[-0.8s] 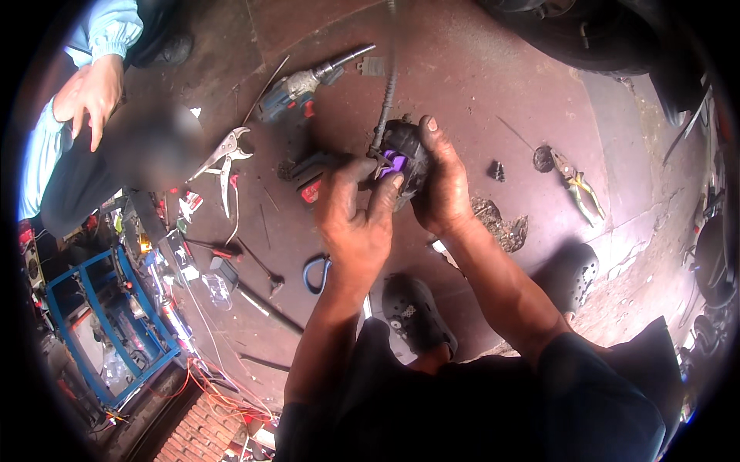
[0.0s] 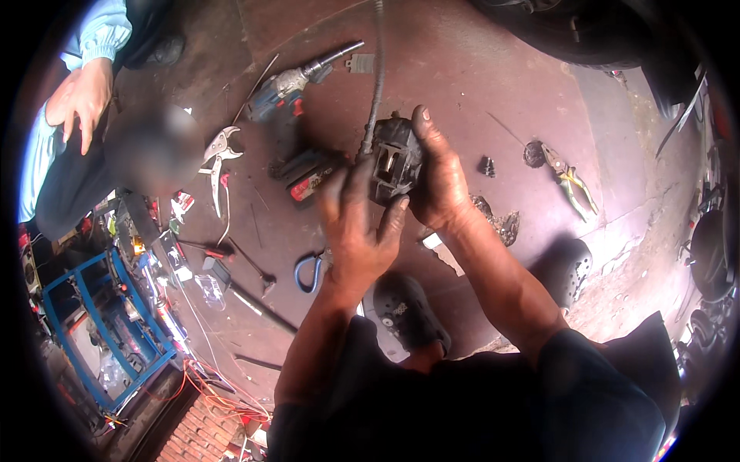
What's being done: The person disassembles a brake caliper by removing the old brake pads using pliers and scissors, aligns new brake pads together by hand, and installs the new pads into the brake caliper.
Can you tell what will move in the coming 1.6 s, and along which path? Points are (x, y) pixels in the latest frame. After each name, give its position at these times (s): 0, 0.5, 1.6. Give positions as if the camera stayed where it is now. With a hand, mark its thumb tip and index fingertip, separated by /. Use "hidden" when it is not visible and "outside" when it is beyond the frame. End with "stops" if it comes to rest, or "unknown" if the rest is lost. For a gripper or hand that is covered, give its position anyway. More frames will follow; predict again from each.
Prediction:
black brake caliper with hose: (395, 159) (397, 160) (468, 138)
left hand: (406, 200)/(375, 160) (410, 206)/(386, 161) (426, 183)/(425, 164)
right hand: (425, 109)/(386, 123) (428, 110)/(382, 125) (502, 61)/(439, 90)

